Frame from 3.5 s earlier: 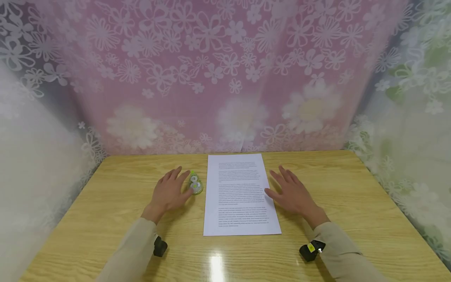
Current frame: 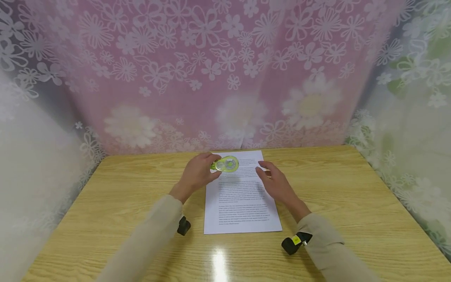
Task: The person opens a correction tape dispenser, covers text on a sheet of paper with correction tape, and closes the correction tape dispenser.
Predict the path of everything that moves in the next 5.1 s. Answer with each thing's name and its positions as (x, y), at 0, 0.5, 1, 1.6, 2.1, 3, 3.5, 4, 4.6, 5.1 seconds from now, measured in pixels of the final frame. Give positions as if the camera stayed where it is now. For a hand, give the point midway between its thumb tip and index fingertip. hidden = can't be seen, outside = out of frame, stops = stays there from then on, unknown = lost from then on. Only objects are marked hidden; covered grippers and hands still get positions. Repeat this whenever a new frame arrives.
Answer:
green correction tape dispenser: (225, 164) (240, 167) (247, 170) (251, 168) (252, 170) (251, 171) (251, 172) (250, 174) (250, 176) (254, 174)
left hand: (225, 166) (239, 168) (246, 171) (247, 170) (242, 173) (243, 178) (245, 183) (247, 186) (250, 186) (240, 177)

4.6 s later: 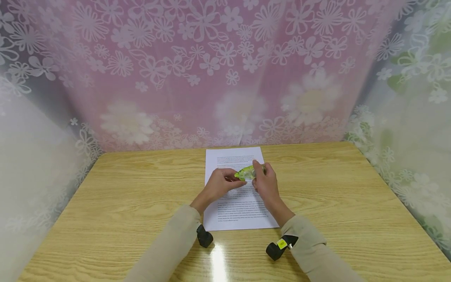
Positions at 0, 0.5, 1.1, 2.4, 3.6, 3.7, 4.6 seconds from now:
green correction tape dispenser: (249, 172) (253, 170) (255, 171) (263, 160) (231, 156) stops
left hand: (249, 182) (239, 174) (218, 171) unknown
right hand: (260, 165) (261, 163) (263, 165) (272, 155) (232, 151) stops

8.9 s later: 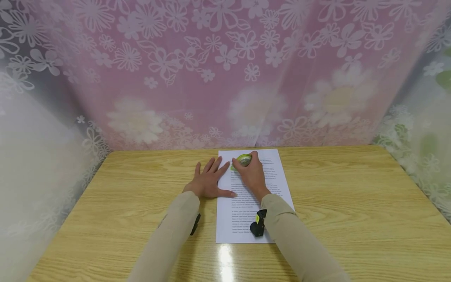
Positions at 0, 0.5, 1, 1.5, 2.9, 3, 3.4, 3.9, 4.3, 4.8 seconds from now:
green correction tape dispenser: (244, 161) (245, 160) (245, 160) (246, 160) (253, 159) (253, 160) (255, 160) (257, 160) (260, 159) (263, 159)
right hand: (244, 158) (244, 159) (245, 158) (247, 158) (254, 158) (255, 157) (257, 157) (258, 158) (260, 158) (263, 158)

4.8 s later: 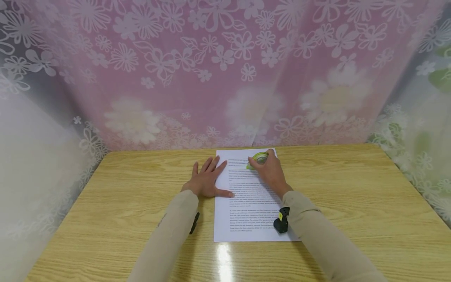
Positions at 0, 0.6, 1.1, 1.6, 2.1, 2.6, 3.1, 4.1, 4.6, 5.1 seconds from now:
green correction tape dispenser: (260, 158) (262, 158) (265, 158) (267, 159) (269, 159) (270, 159) (271, 159) (274, 158) (276, 159) (279, 159)
right hand: (260, 157) (262, 157) (265, 157) (268, 156) (269, 156) (270, 156) (271, 155) (274, 157) (276, 157) (279, 157)

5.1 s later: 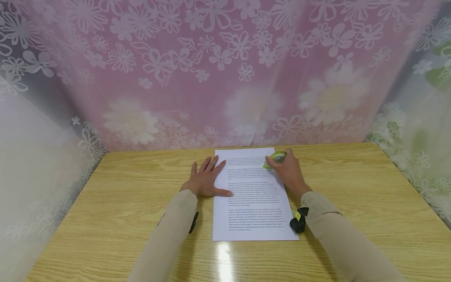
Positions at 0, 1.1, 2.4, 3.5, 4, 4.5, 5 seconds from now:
green correction tape dispenser: (277, 158) (282, 159) (288, 158) (264, 156) (242, 160) stops
right hand: (278, 156) (283, 157) (290, 153) (265, 152) (242, 156) stops

